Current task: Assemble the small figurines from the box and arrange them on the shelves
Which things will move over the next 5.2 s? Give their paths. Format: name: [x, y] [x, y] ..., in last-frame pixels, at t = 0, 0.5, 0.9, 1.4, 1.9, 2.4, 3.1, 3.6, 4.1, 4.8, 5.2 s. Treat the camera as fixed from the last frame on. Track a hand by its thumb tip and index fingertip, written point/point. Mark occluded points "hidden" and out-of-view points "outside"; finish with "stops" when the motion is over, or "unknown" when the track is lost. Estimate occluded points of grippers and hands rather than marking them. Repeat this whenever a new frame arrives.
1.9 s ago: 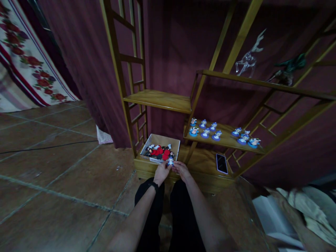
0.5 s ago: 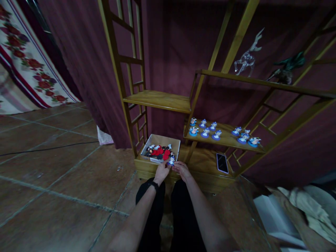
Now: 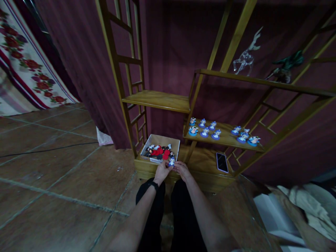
small white duck figurine on a purple base: [172, 162] [172, 162] [172, 162] [171, 161] [171, 161] [171, 161] [172, 163] [172, 164] [175, 166] stops

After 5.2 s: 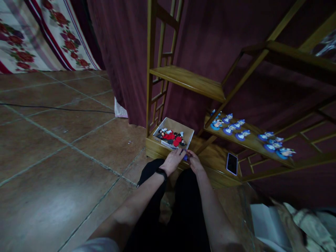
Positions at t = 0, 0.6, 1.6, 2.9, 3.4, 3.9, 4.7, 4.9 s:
small white duck figurine on a purple base: [185, 157] [182, 151] stops
left hand: [180, 157]/[186, 154] [180, 155]/[183, 148] [185, 152]/[183, 149] stops

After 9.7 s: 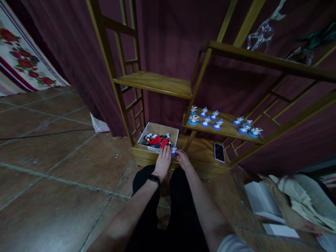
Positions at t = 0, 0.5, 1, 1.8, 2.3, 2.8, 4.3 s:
small white duck figurine on a purple base: [174, 151] [174, 151] [175, 150] [169, 154] stops
left hand: [168, 158]/[172, 150] [168, 159]/[172, 151] [168, 160]/[172, 151] [169, 156]/[170, 153] [169, 156]/[169, 156] stops
right hand: [176, 151]/[176, 151] [176, 151]/[176, 151] [174, 154]/[176, 151] [170, 154]/[171, 153] [169, 154]/[170, 155] stops

